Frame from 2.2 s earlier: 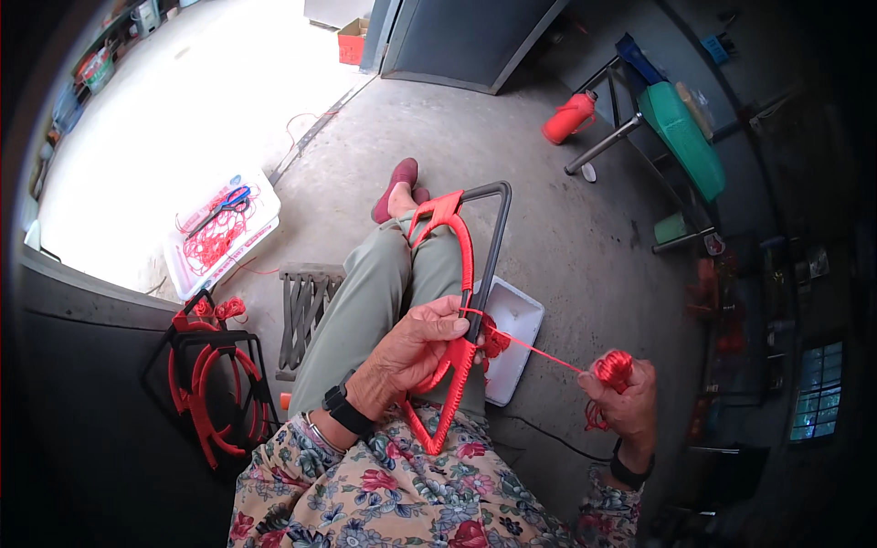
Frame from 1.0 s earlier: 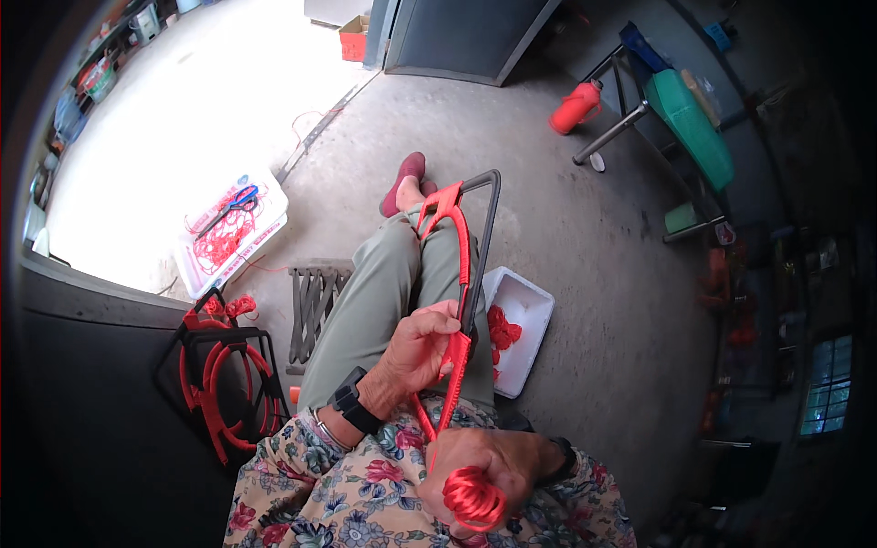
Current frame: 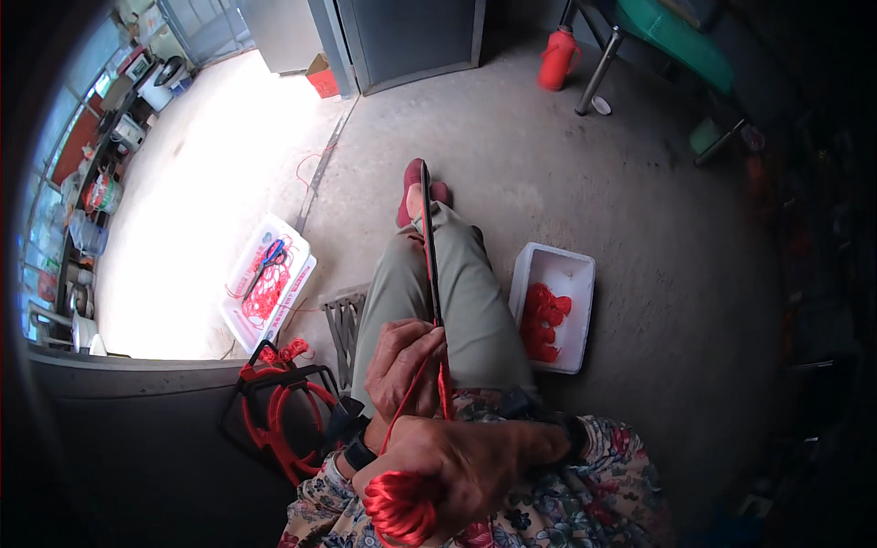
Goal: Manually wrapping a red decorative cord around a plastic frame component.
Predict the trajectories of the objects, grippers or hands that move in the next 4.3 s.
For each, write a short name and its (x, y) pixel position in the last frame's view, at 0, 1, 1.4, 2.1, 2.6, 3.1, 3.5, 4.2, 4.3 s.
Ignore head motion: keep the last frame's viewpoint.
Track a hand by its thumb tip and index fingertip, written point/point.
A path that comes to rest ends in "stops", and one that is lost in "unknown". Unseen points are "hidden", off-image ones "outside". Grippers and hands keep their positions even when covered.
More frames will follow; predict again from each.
black plastic frame partly wrapped in red cord: (434, 295) (439, 286) (434, 286) (401, 289) (412, 298) (455, 288) stops
bundle of red cord: (403, 506) (428, 306) (420, 297) (448, 319) (529, 326) (604, 324) (580, 377) (613, 355) (613, 370)
left hand: (441, 345)/(439, 331) (429, 320)/(427, 316) (418, 323)/(412, 318) (420, 329)/(428, 341) (418, 309)/(430, 319) (443, 299)/(474, 301) (463, 295)/(482, 299) (470, 305)/(484, 309) (466, 308)/(480, 313)
right hand: (408, 538)/(411, 518) (434, 321)/(432, 302) (462, 302)/(450, 275) (454, 341)/(447, 303) (582, 300)/(548, 282) (577, 327)/(576, 296) (549, 397)/(572, 382) (587, 368)/(608, 366) (583, 387)/(606, 382)

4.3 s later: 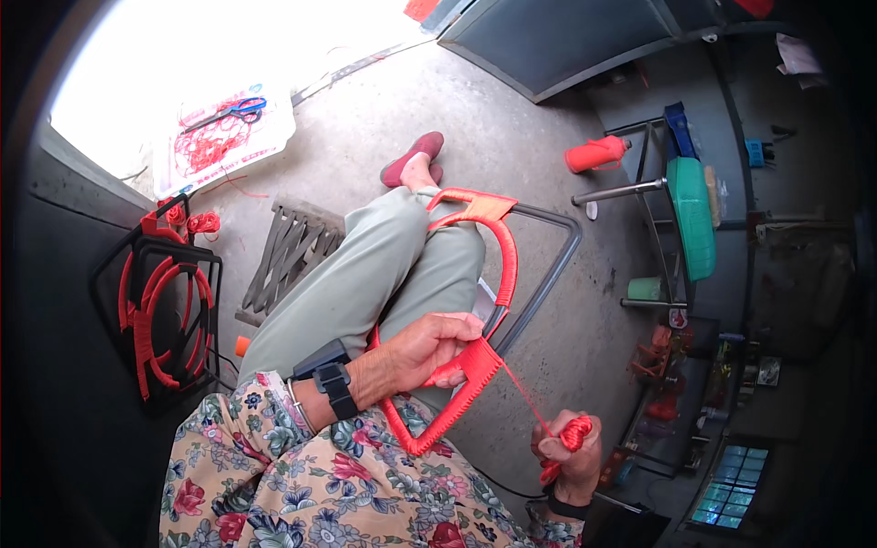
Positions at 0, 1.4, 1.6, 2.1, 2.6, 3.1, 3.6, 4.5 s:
black plastic frame partly wrapped in red cord: (476, 304) (429, 280) (433, 283) (428, 268) (408, 261) (400, 274) (408, 279) (401, 281)
bundle of red cord: (567, 441) (459, 468) (443, 474) (369, 461) (401, 396) (421, 309) (422, 317) (417, 325)
left hand: (474, 329)/(482, 340) (398, 334)/(406, 336) (406, 341)/(408, 332) (402, 329)/(385, 281) (383, 335)/(381, 275) (371, 342)/(347, 331) (392, 349)/(372, 340) (371, 363)/(364, 355)
right hand: (541, 444)/(553, 446) (453, 483)/(451, 452) (437, 485)/(437, 458) (377, 464)/(391, 441) (391, 412)/(386, 388) (403, 308)/(386, 308) (405, 320)/(389, 313) (402, 333)/(386, 325)

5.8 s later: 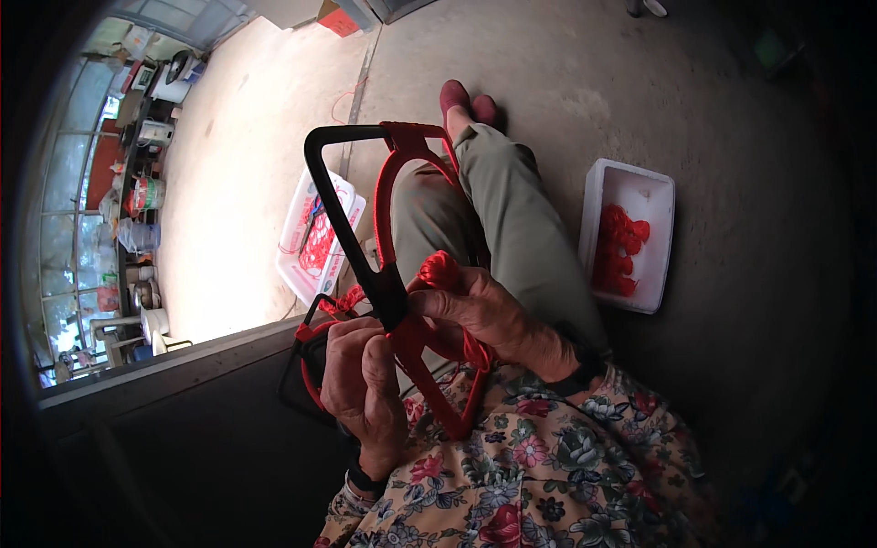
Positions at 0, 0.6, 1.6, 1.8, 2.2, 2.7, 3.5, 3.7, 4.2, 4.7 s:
black plastic frame partly wrapped in red cord: (397, 274) (308, 306) (308, 318) (291, 287) (443, 243) (495, 238) (490, 231) (508, 226) (521, 238) (506, 237)
bundle of red cord: (447, 285) (324, 293) (345, 324) (351, 307) (516, 260) (563, 249) (811, 304) hidden hidden hidden
left hand: (387, 340)/(379, 331) (339, 393)/(327, 352) (340, 402)/(335, 362) (339, 384)/(318, 332) (500, 350)/(445, 279) (549, 358)/(497, 276) (483, 226)/(527, 229) (523, 232)/(541, 253) (532, 268)/(540, 289) (518, 268)/(537, 274)
right hand: (415, 298)/(403, 296) (295, 312)/(313, 315) (319, 339)/(328, 330) (319, 320)/(327, 303) (493, 258)/(469, 248) (547, 243)/(517, 233) unknown

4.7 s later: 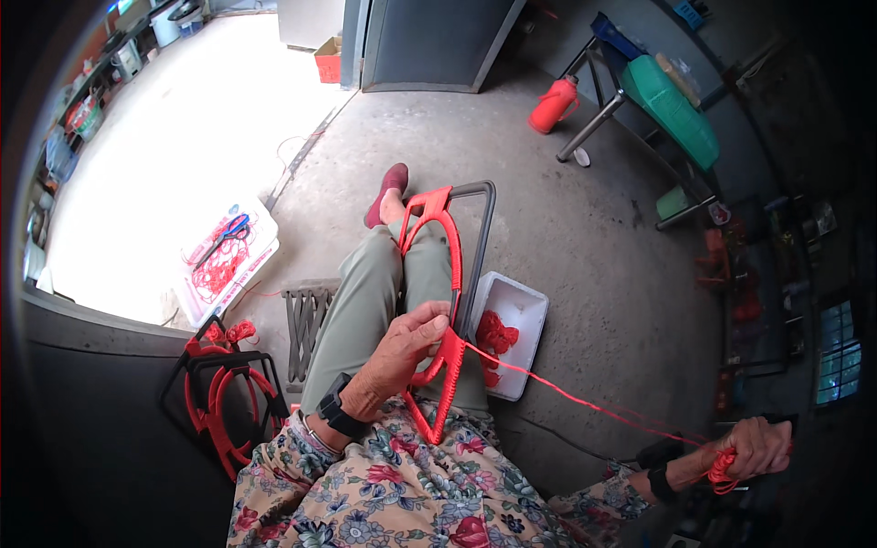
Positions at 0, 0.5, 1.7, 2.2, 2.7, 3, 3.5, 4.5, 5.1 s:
black plastic frame partly wrapped in red cord: (447, 301) (453, 306) (453, 306) (453, 302) (457, 301) (461, 300) (466, 299) (461, 301) (455, 298)
bundle of red cord: (733, 463) (582, 347) (474, 283) (441, 273) (456, 320) (522, 352) (697, 424) (481, 487) (551, 497)
left hand: (451, 325)/(458, 335) (410, 333)/(405, 313) (463, 290)/(455, 250) (438, 296)/(446, 294) (449, 311)/(448, 312) (458, 309)/(467, 322) (466, 327)/(478, 326) (457, 322)/(471, 323) (459, 359)/(464, 338)
right hand: (785, 456)/(771, 457) (572, 342)/(574, 319) (493, 297)/(494, 262) (480, 332)/(483, 321) (468, 330)/(460, 309) (485, 330)/(482, 311) (716, 431)/(698, 429) (437, 505)/(450, 487) (491, 499)/(490, 477)

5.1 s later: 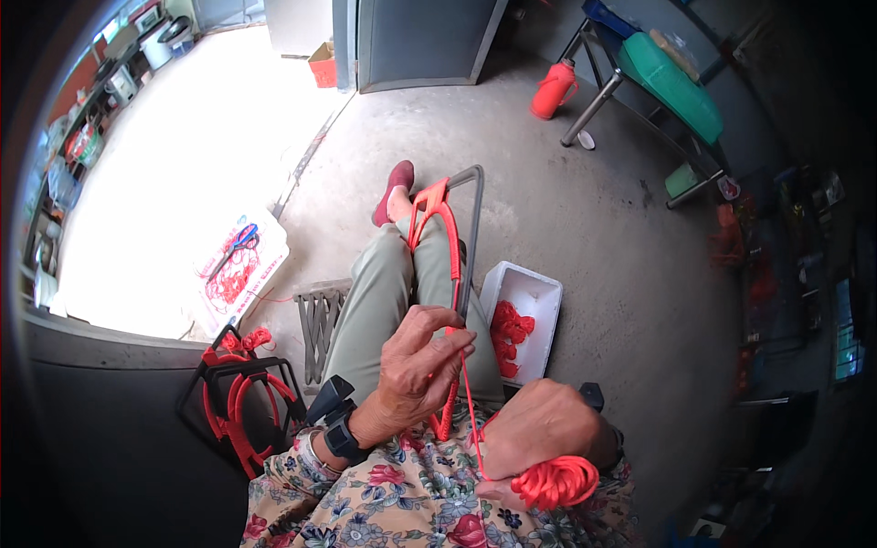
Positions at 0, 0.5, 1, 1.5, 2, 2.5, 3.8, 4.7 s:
black plastic frame partly wrapped in red cord: (449, 290) (433, 295) (417, 293) (429, 290) (450, 294) (458, 296) (382, 286) (433, 280)
bundle of red cord: (555, 482) (455, 318) (394, 295) (406, 294) (439, 328) (609, 314) (468, 402) (531, 408)
left hand: (459, 351)/(462, 329) (400, 302)/(408, 305) (414, 314)/(407, 313) (402, 322)/(397, 319) (395, 292)/(405, 298) (441, 304)/(438, 305) (358, 318)/(392, 307) (487, 385)/(489, 347)
right hand: (494, 488)/(493, 465) (464, 320)/(466, 305) (408, 313)/(405, 297) (419, 314)/(417, 281) (453, 347)/(449, 310) (622, 329)/(586, 328) (452, 424)/(455, 410) (500, 416)/(515, 386)

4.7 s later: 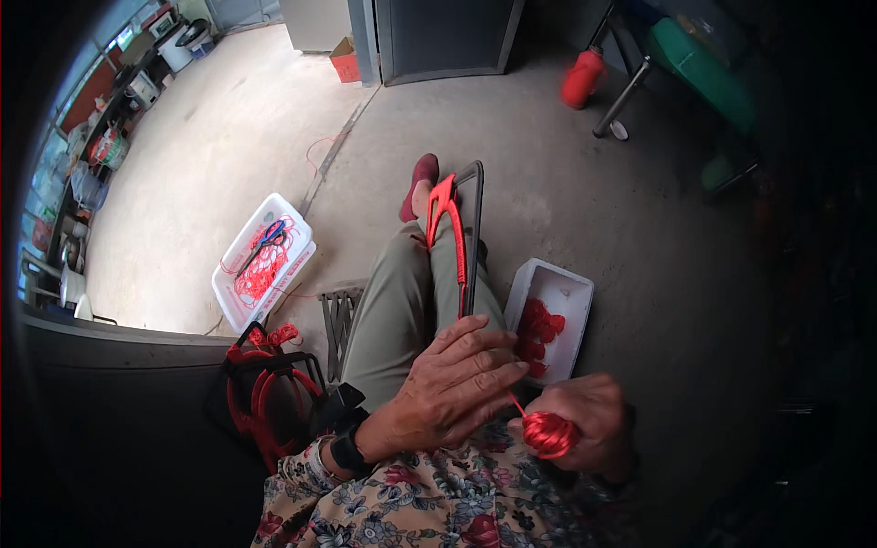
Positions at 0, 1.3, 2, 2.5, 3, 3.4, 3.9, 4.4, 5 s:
black plastic frame partly wrapped in red cord: (456, 288) (476, 292) (471, 294) (453, 299) (461, 297) (465, 294) (446, 298) stops
bundle of red cord: (550, 434) (474, 283) (456, 285) (453, 287) (535, 251) (526, 257) (411, 247) (453, 265) (508, 239)
left hand: (506, 402)/(512, 363) (459, 280)/(453, 260) (448, 284)/(446, 271) (473, 295)/(450, 259) (463, 312)/(478, 315) (469, 313)/(475, 304) (436, 262)/(432, 232) (467, 273)/(473, 278) (417, 247)/(401, 217)
right hand: (516, 440)/(534, 410) (484, 294)/(491, 282) (498, 370)/(489, 358) (463, 306)/(468, 253) (518, 253)/(527, 224) (506, 263)/(513, 219) (532, 286)/(540, 209) (571, 289)/(566, 283) (522, 249)/(507, 207)

